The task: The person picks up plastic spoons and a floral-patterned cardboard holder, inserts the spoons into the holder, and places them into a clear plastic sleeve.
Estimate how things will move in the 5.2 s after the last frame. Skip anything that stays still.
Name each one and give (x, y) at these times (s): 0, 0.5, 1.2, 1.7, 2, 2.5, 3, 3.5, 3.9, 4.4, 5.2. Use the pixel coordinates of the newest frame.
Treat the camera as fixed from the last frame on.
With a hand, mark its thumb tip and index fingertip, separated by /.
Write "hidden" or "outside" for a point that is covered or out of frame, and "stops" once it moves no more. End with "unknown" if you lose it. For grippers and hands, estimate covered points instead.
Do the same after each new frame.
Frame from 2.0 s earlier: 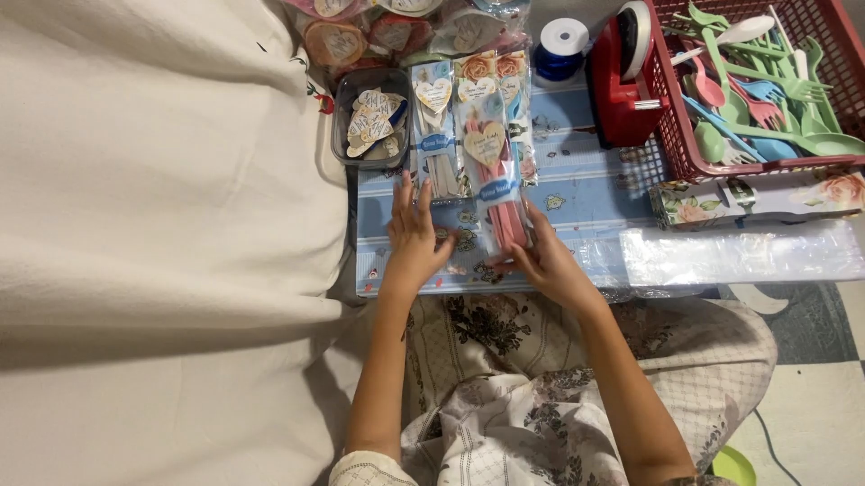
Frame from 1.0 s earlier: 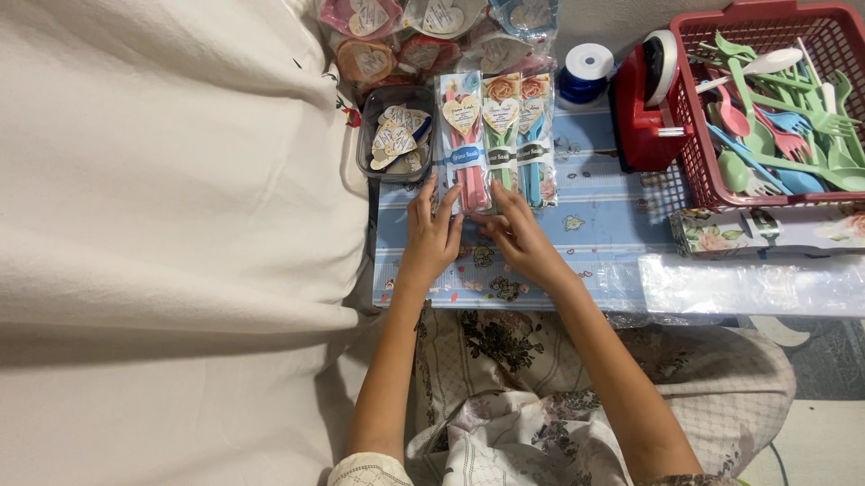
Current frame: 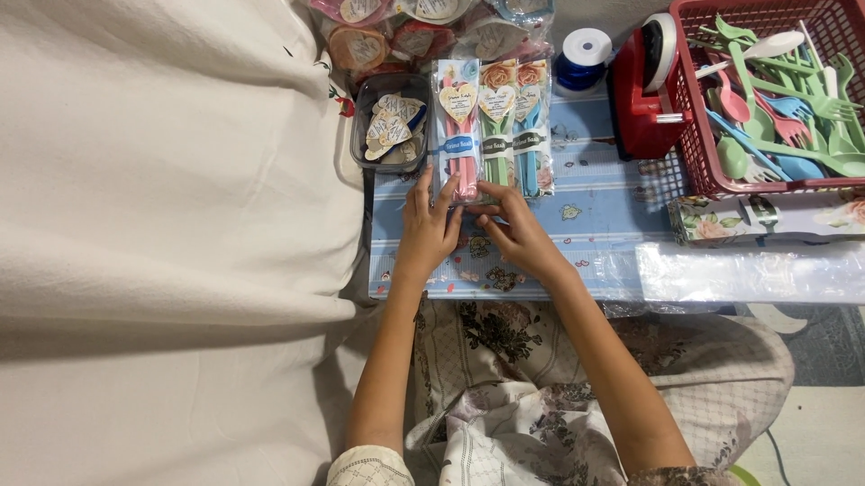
left hand: (460, 208)/(461, 173) (470, 215)/(466, 177) (465, 226)/(460, 187) (465, 224)/(455, 185) (467, 225)/(454, 186) (482, 273)/(470, 233) (627, 294)/(659, 270) (634, 285)/(678, 268) (642, 277)/(659, 274) (645, 275)/(656, 275) (635, 274)/(646, 272)
right hand: (484, 221)/(476, 188) (492, 217)/(485, 191) (486, 229)/(476, 204) (482, 242)/(474, 208) (512, 334)/(498, 295) (727, 335)/(712, 309) (747, 280)/(742, 257) (741, 279)/(738, 260) (743, 279)/(737, 259) (741, 280)/(738, 258) (724, 295)/(742, 256)

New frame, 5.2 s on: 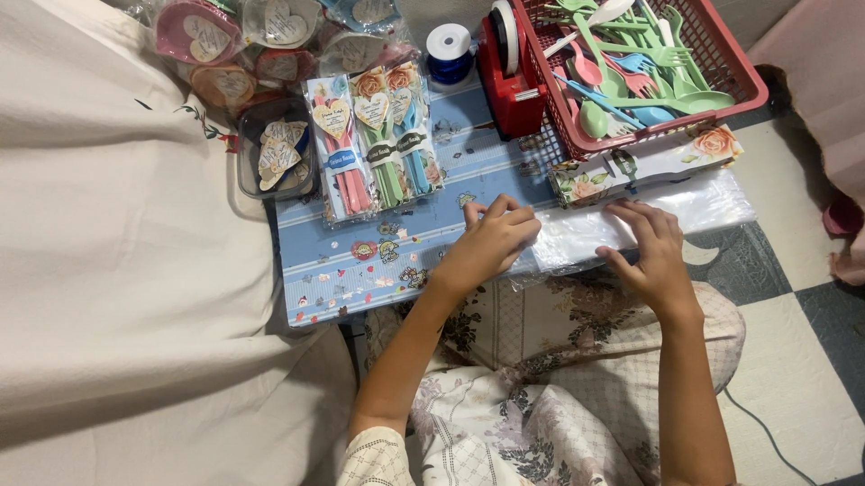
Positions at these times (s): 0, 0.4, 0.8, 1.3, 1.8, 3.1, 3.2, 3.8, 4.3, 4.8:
clear plastic sleeve: (632, 227) (615, 230) (506, 248) (404, 315) (435, 288) stops
left hand: (523, 247)/(530, 243) (510, 249)/(516, 249) (437, 261)/(439, 261) (394, 251)/(398, 237) (433, 239)/(434, 218) (430, 243)/(431, 209) (435, 244)/(440, 231) (438, 241)/(436, 244) (434, 245)/(429, 250) (434, 245)/(429, 251)
right hand: (599, 249)/(609, 209) (599, 243)/(607, 208) (598, 241)/(608, 210) (614, 254)/(611, 214) (442, 247)/(441, 196) (445, 238)/(453, 241) (443, 237)/(451, 240) (442, 240)/(451, 242) (446, 251)/(459, 206) (745, 156)/(753, 143)

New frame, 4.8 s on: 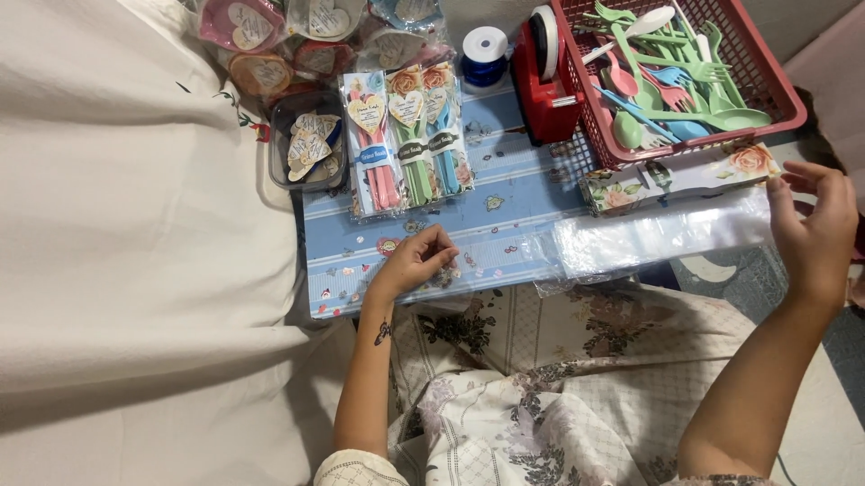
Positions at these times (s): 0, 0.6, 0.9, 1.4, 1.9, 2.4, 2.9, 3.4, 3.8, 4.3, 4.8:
rose-patterned cardboard holder: (683, 178) (682, 178) (695, 176) (639, 190) (546, 175) (538, 182) (512, 174) (518, 178) (511, 183) (493, 203) (474, 216)
left hand: (455, 252)/(450, 257) (454, 254)/(448, 258) (454, 255)/(448, 259) (458, 255)/(450, 258) (460, 257)/(454, 259) (459, 257)/(458, 256) (454, 251)/(455, 225) (457, 246)/(462, 247) (457, 246)/(455, 248) (458, 248)/(444, 254) (458, 247)/(445, 252)
right hand: (778, 181)/(788, 168) (782, 162)/(805, 144) (807, 172)/(826, 148) (735, 185)/(735, 169) (634, 155)/(631, 142) (626, 148)/(617, 136) (568, 126)/(573, 112) (527, 177)/(545, 118) (502, 214)/(497, 180) (483, 215)/(483, 194) (472, 222)/(471, 206)

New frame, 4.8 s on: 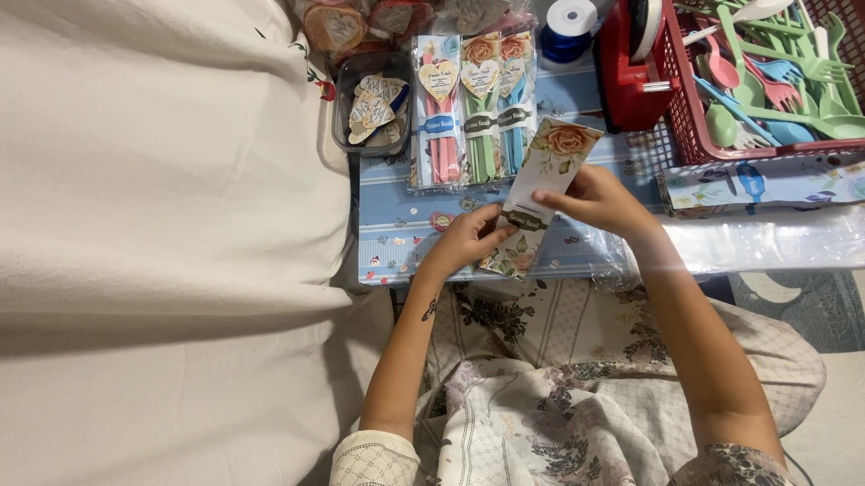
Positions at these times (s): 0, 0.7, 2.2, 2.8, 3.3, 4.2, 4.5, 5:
clear plastic sleeve: (496, 290) (500, 288) (565, 237) (515, 248) (500, 251) (483, 249) stops
rose-patterned cardboard holder: (541, 197) (519, 238) (551, 231) (499, 239) (490, 245) (470, 245) stops
blue plastic spoon: (768, 121) (768, 121) (768, 121) (768, 121) (768, 121) (768, 121) (756, 120) (742, 120)
left hand: (519, 227)/(504, 231) (510, 233)/(504, 232) (520, 259)/(501, 247) (503, 232)/(507, 212) (516, 279)/(509, 266) (491, 260)/(492, 266) (484, 257)/(488, 251) (487, 266)/(495, 211)
right hand: (536, 203)/(536, 186) (547, 184)/(545, 160) (649, 286)/(645, 271) (588, 318)/(582, 280) (577, 322)/(561, 294) (828, 129)/(815, 133) (778, 137)/(787, 121) (763, 156)/(768, 130)

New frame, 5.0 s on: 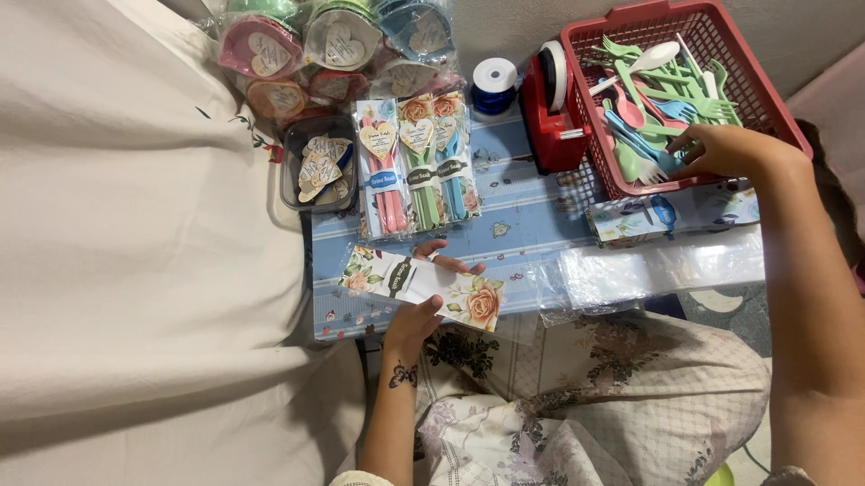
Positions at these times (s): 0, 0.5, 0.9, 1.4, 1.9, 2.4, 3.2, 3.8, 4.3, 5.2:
clear plastic sleeve: (435, 289) (435, 288) (432, 284) (430, 278) (441, 284) (451, 284) (458, 301) (460, 300) (459, 299) (469, 293)
rose-patterned cardboard holder: (422, 286) (422, 286) (419, 281) (416, 277) (429, 282) (437, 281) (449, 296) (453, 292) (452, 294) (460, 287)
blue plastic spoon: (651, 149) (648, 138) (645, 129) (758, 181) (550, 300) (493, 304) (495, 326) (491, 329) (489, 323) (482, 310)
left hand: (439, 300)/(444, 247) (439, 298)/(445, 247) (440, 293)/(442, 243) (440, 290)/(435, 230) (459, 302)/(458, 234) (479, 301)/(469, 261) (421, 302)/(434, 280) (435, 272)/(445, 268) (452, 291)/(450, 279) (431, 256)/(454, 249)
right hand: (673, 178)/(675, 155) (687, 153)/(687, 143) (674, 149)/(685, 129) (793, 223)/(790, 227) (603, 302)/(603, 301) (540, 310)/(555, 308) (505, 336)/(529, 325) (514, 356)/(520, 335) (502, 342)/(512, 331) (528, 340)/(521, 313)

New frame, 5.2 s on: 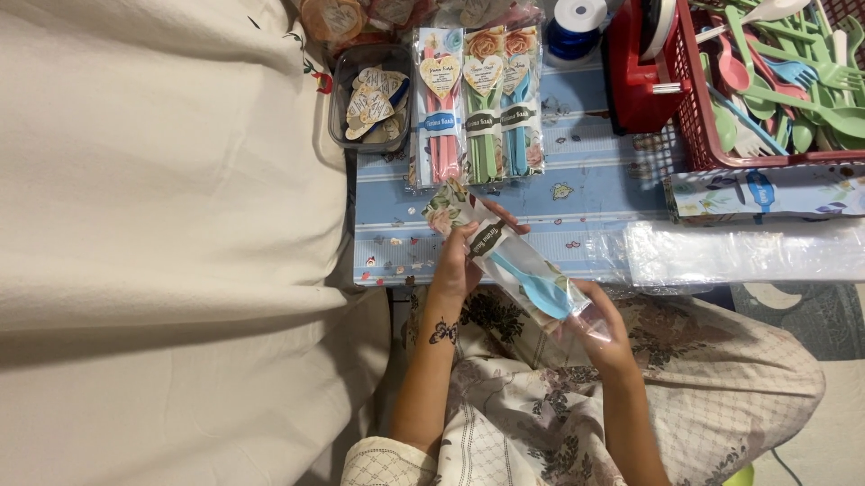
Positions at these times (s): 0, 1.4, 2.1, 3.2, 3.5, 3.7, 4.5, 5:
clear plastic sleeve: (514, 262) (520, 257) (531, 247) (530, 235) (527, 230) (529, 227) (539, 232) (541, 234)
rose-patterned cardboard holder: (504, 254) (513, 252) (515, 242) (516, 232) (514, 227) (515, 223) (524, 228) (528, 230)
blue plastic spoon: (526, 281) (501, 255) (497, 237) (496, 229) (498, 229) (498, 225) (509, 232) (510, 234)
blue plastic fork: (791, 73) (791, 73) (791, 73) (806, 41) (832, 148) (823, 233) (684, 273) (706, 277)
left hand: (481, 217)/(506, 212) (489, 230)/(523, 220) (470, 215)/(492, 197) (468, 206)/(489, 188) (466, 208)/(484, 183) (466, 210)/(484, 182) (480, 209)/(492, 182) (482, 211)/(496, 185)
right hand: (568, 318)/(564, 290) (547, 305)/(562, 285) (808, 197)/(809, 185) (838, 40)/(848, 33) outside outside (746, 306)/(746, 290) (774, 310)/(780, 291)

